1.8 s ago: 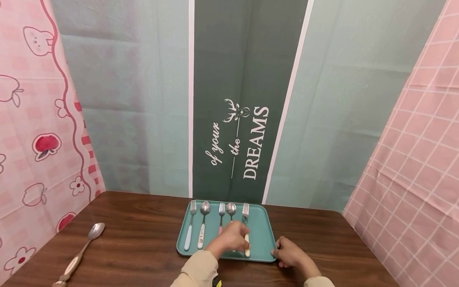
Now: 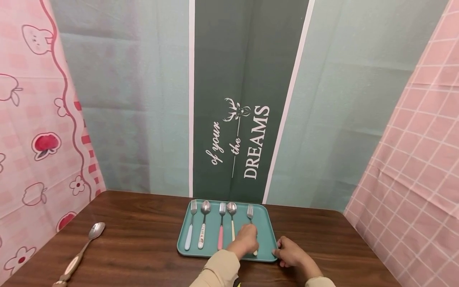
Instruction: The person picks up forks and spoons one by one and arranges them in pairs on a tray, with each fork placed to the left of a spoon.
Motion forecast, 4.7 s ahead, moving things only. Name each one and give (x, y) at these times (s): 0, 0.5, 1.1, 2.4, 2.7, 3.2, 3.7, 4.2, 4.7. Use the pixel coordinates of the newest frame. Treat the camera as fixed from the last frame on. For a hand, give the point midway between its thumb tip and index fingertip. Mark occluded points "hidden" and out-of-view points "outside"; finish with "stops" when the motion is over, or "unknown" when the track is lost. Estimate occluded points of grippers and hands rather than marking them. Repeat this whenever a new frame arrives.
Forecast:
left hand: (258, 247) (258, 247) (260, 249) (255, 245) (243, 242) (221, 239) (207, 240) (194, 239) (182, 235)

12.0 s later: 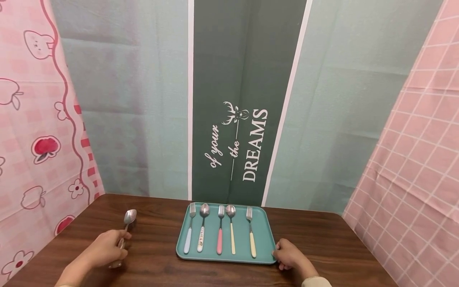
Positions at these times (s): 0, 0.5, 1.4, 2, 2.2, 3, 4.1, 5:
all-metal spoon: (123, 238) (139, 237) (162, 231) (170, 231) (174, 230) (196, 229) (222, 231) (241, 232)
left hand: (128, 249) (144, 249) (168, 240) (176, 241) (179, 241) (205, 238) (229, 242) (249, 242)

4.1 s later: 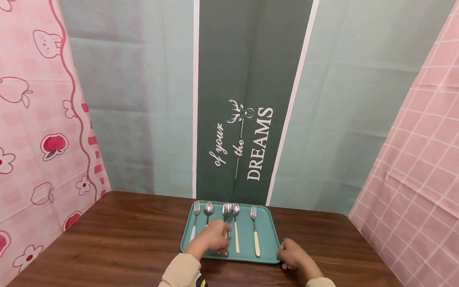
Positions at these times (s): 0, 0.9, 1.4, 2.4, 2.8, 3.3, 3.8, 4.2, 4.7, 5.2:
all-metal spoon: (226, 230) (245, 231) (253, 231) (267, 231) stops
left hand: (233, 241) (252, 242) (260, 242) (272, 246) (274, 247) (276, 248) (277, 249) (278, 249) (274, 249) (274, 251)

